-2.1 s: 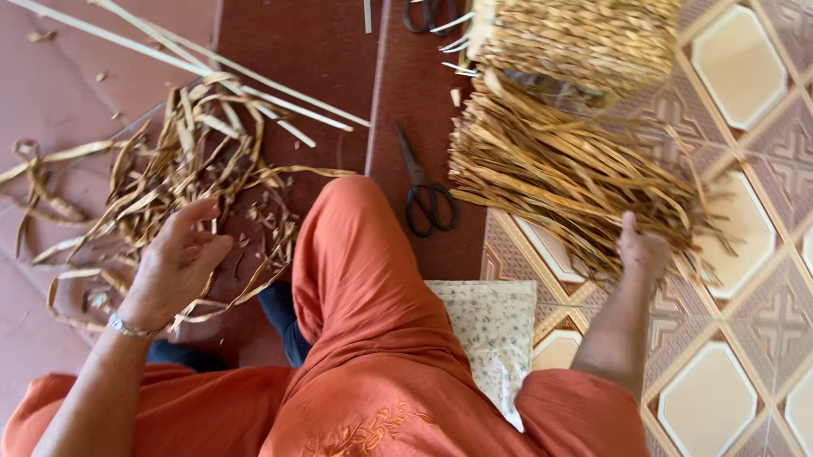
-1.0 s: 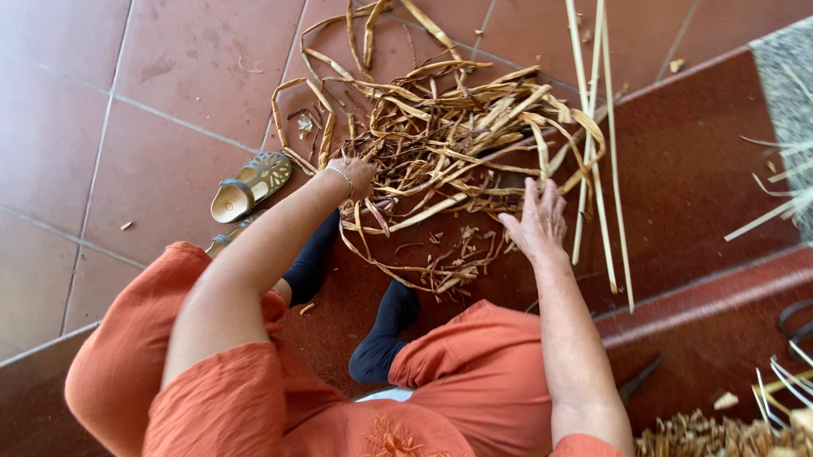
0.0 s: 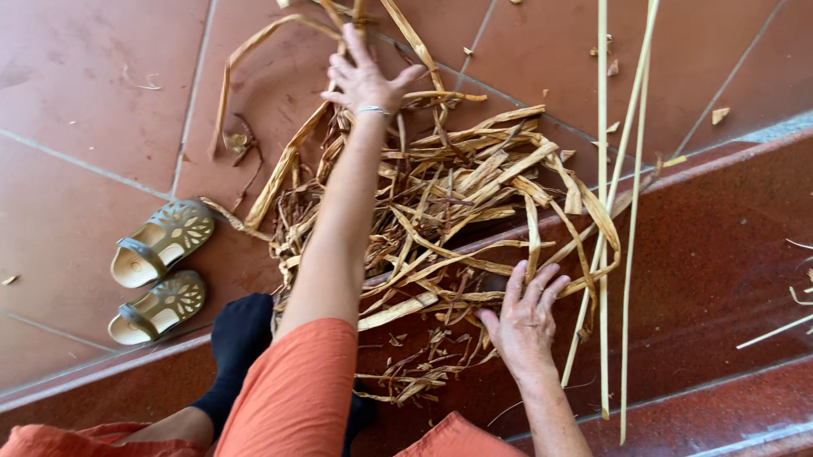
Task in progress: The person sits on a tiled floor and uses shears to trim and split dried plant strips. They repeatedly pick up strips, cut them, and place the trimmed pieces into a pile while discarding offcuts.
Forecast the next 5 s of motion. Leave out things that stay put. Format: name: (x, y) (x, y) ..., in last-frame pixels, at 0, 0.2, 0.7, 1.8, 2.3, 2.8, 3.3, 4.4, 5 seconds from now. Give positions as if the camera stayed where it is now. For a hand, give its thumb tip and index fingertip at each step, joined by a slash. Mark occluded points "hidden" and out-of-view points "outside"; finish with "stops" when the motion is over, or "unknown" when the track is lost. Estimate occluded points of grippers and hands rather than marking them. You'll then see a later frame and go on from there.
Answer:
tangled heap of dried plant strips: (432, 203) (425, 202) (427, 221) (429, 400) outside outside stops
bunch of dried plant strips: hidden hidden hidden hidden (379, 396) (379, 396) (373, 373) outside outside
left hand: (426, 66)/(336, 10) (476, 111)/(434, 25) (442, 212)/(412, 183) (385, 416)/(373, 392) outside outside (362, 420)/(358, 410) outside outside
right hand: (480, 316)/(525, 262) (478, 314)/(521, 259) (478, 323)/(523, 271) (540, 383)/(546, 382) outside outside/(437, 438) outside (365, 414)/(379, 379) (418, 400)/(438, 373)

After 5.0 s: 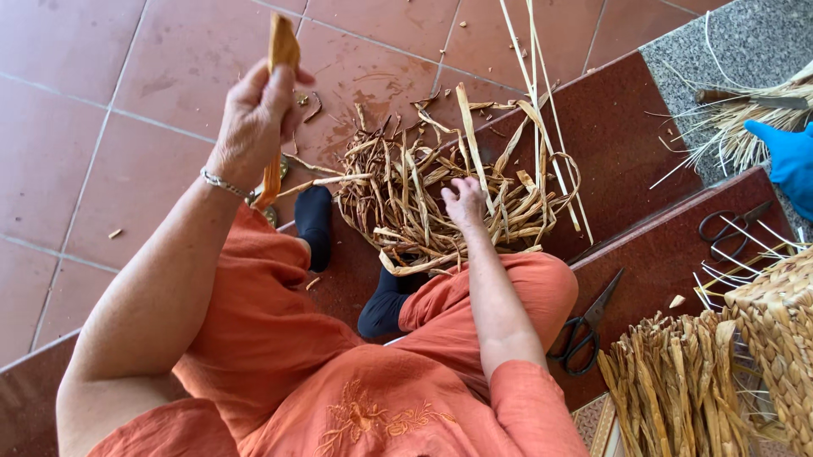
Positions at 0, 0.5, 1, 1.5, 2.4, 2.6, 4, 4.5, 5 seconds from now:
bunch of dried plant strips: (274, 140) (333, 124) (375, 101) (376, 117) (241, 106) (281, 122) (418, 157) (433, 167) (434, 158)
left hand: (285, 68)/(306, 81) (370, 107)/(375, 106) (376, 62)/(398, 58) (372, 59)/(393, 58) (206, 52)/(224, 52) (270, 44)/(287, 48) (448, 134)/(445, 138) (474, 135)/(483, 146) (481, 133)/(478, 147)
right hand: (439, 187)/(449, 175) (458, 168)/(466, 162) (414, 181)/(411, 175) (405, 199)/(402, 195) (460, 212)/(464, 203) (472, 205)/(467, 201) (458, 200)/(468, 185) (585, 289)/(585, 284) (556, 336)/(585, 336)

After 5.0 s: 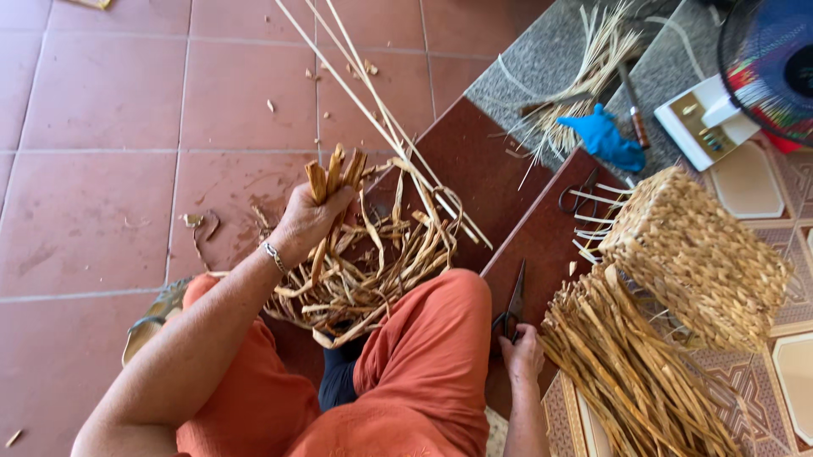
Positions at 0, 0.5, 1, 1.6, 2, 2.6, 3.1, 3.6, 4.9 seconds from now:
large black shears: (512, 315) (514, 290) (378, 263) (381, 262) (394, 265) (385, 272) (387, 268) (391, 270) (395, 275)
bunch of dried plant strips: (325, 222) (325, 209) (339, 216) (339, 226) (341, 230) (343, 232) (344, 239) (347, 238) (352, 221)
left hand: (352, 190)/(355, 202) (361, 191)/(359, 186) (370, 198)/(366, 199) (373, 209)/(375, 212) (370, 206)/(372, 205) (369, 199)/(365, 187) (377, 211)/(368, 208) (378, 210)/(371, 210) (371, 210)/(368, 192)
right hand: (499, 334)/(520, 323) (511, 292)/(502, 280) (407, 274)/(384, 249) (398, 275)/(383, 244) (401, 275)/(391, 250) (399, 282)/(388, 250) (392, 274)/(388, 248) (390, 278)/(388, 256) (399, 285)/(388, 257)

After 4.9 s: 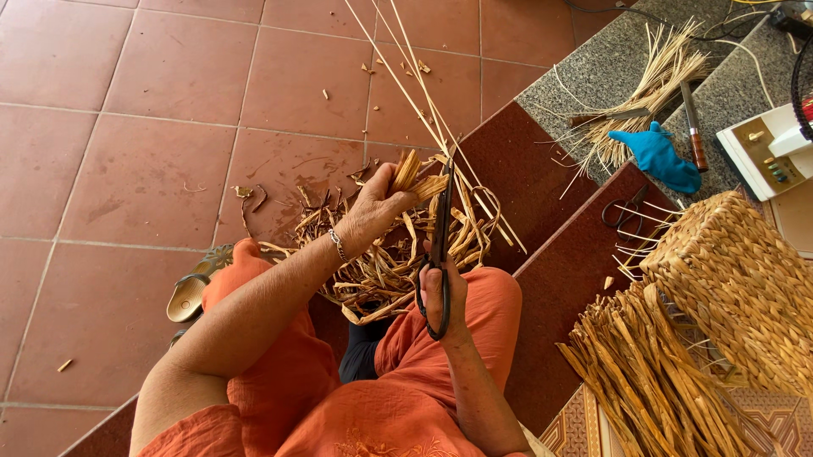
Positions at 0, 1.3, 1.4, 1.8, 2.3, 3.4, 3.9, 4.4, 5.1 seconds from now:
large black shears: (440, 248) (437, 252) (439, 252) (442, 252) (464, 251) (557, 198) (566, 259) (580, 301) (584, 342)
bunch of dried plant strips: (394, 203) (388, 218) (388, 218) (389, 225) (386, 229) (445, 219) (431, 259) (433, 266) (438, 274)
left hand: (414, 195)/(412, 178) (424, 198)/(423, 202) (424, 198)/(421, 205) (424, 209)/(422, 213) (424, 203)/(423, 207) (420, 200)/(422, 217) (386, 245)/(392, 238) (397, 230)/(406, 230) (412, 227)/(411, 226)
right hand: (432, 271)/(423, 244) (438, 282)/(429, 243) (438, 281)/(430, 243) (433, 275)/(432, 248) (452, 268)/(442, 248) (496, 202)/(512, 189) (509, 275)/(536, 244) (521, 322)/(550, 284) (522, 358)/(553, 320)

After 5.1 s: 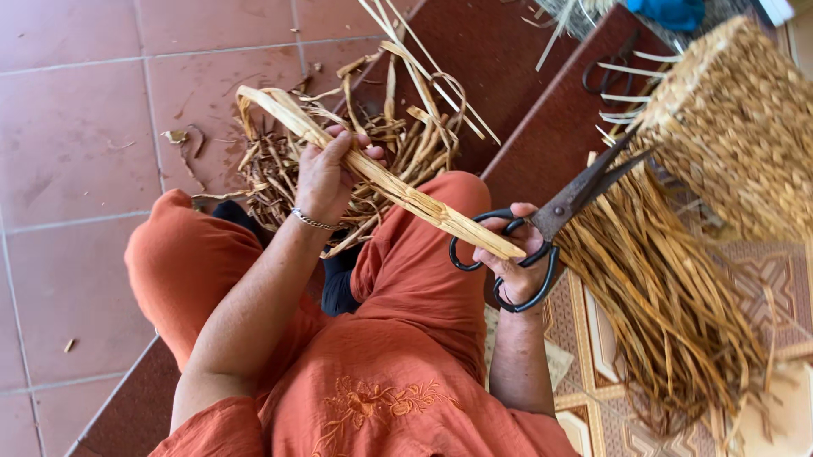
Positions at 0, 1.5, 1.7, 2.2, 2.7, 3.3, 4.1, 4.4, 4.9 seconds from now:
large black shears: (549, 222) (655, 220) (643, 210) (447, 140) (414, 174) (375, 203) (735, 240) outside outside
bunch of dried plant strips: (381, 180) (294, 141) (278, 125) (394, 162) (376, 154) (326, 137) (570, 213) (678, 299) (785, 340)
left hand: (343, 132)/(344, 131) (312, 101)/(320, 102) (271, 42)/(306, 63) (380, 185)/(387, 168) (333, 71)/(353, 79) (279, 11)/(321, 16) (422, 238)/(417, 222) (466, 259)/(462, 239) (655, 256)/(667, 244)
right hand: (484, 253)/(515, 206) (623, 223)/(635, 217) (611, 214)/(612, 211) (433, 146)/(427, 139) (396, 205)/(398, 182) (372, 235)/(369, 217) (669, 220)/(705, 206) outside outside

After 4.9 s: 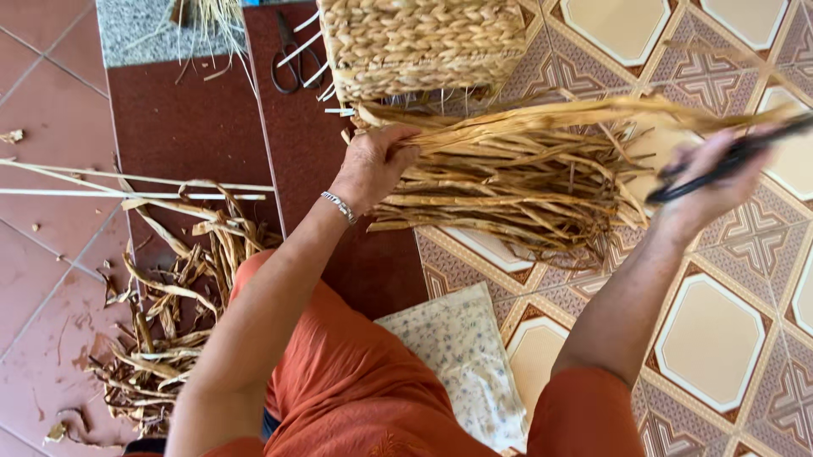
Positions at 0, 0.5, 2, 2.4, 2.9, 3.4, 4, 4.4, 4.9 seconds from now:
large black shears: (734, 157) (443, 268) (399, 253) (385, 251) (366, 258) stops
tangled heap of dried plant strips: (178, 305) (178, 305) (178, 305) (178, 305) (178, 305) (178, 305) (173, 295) (192, 293) (193, 298)
bunch of dried plant strips: (546, 121) (481, 137) hidden hidden hidden hidden hidden hidden hidden
bunch of dried plant strips: hidden hidden hidden hidden (166, 255) (192, 251) (181, 263) (125, 245) (181, 158)
left hand: (415, 155)/(416, 137) (368, 160)/(363, 151) (253, 259)/(249, 249) (258, 243)/(246, 231) (197, 278)/(187, 268) (208, 278)/(207, 267) (243, 293)/(199, 272) (208, 323)/(173, 307) (200, 324)/(157, 314)
right hand: (729, 135)/(752, 129) (435, 287)/(447, 265) (415, 275)/(411, 239) (393, 257)/(398, 238) (205, 243)/(205, 230) (187, 252)/(190, 248) (173, 234)/(175, 230) (135, 163)/(137, 158) outside

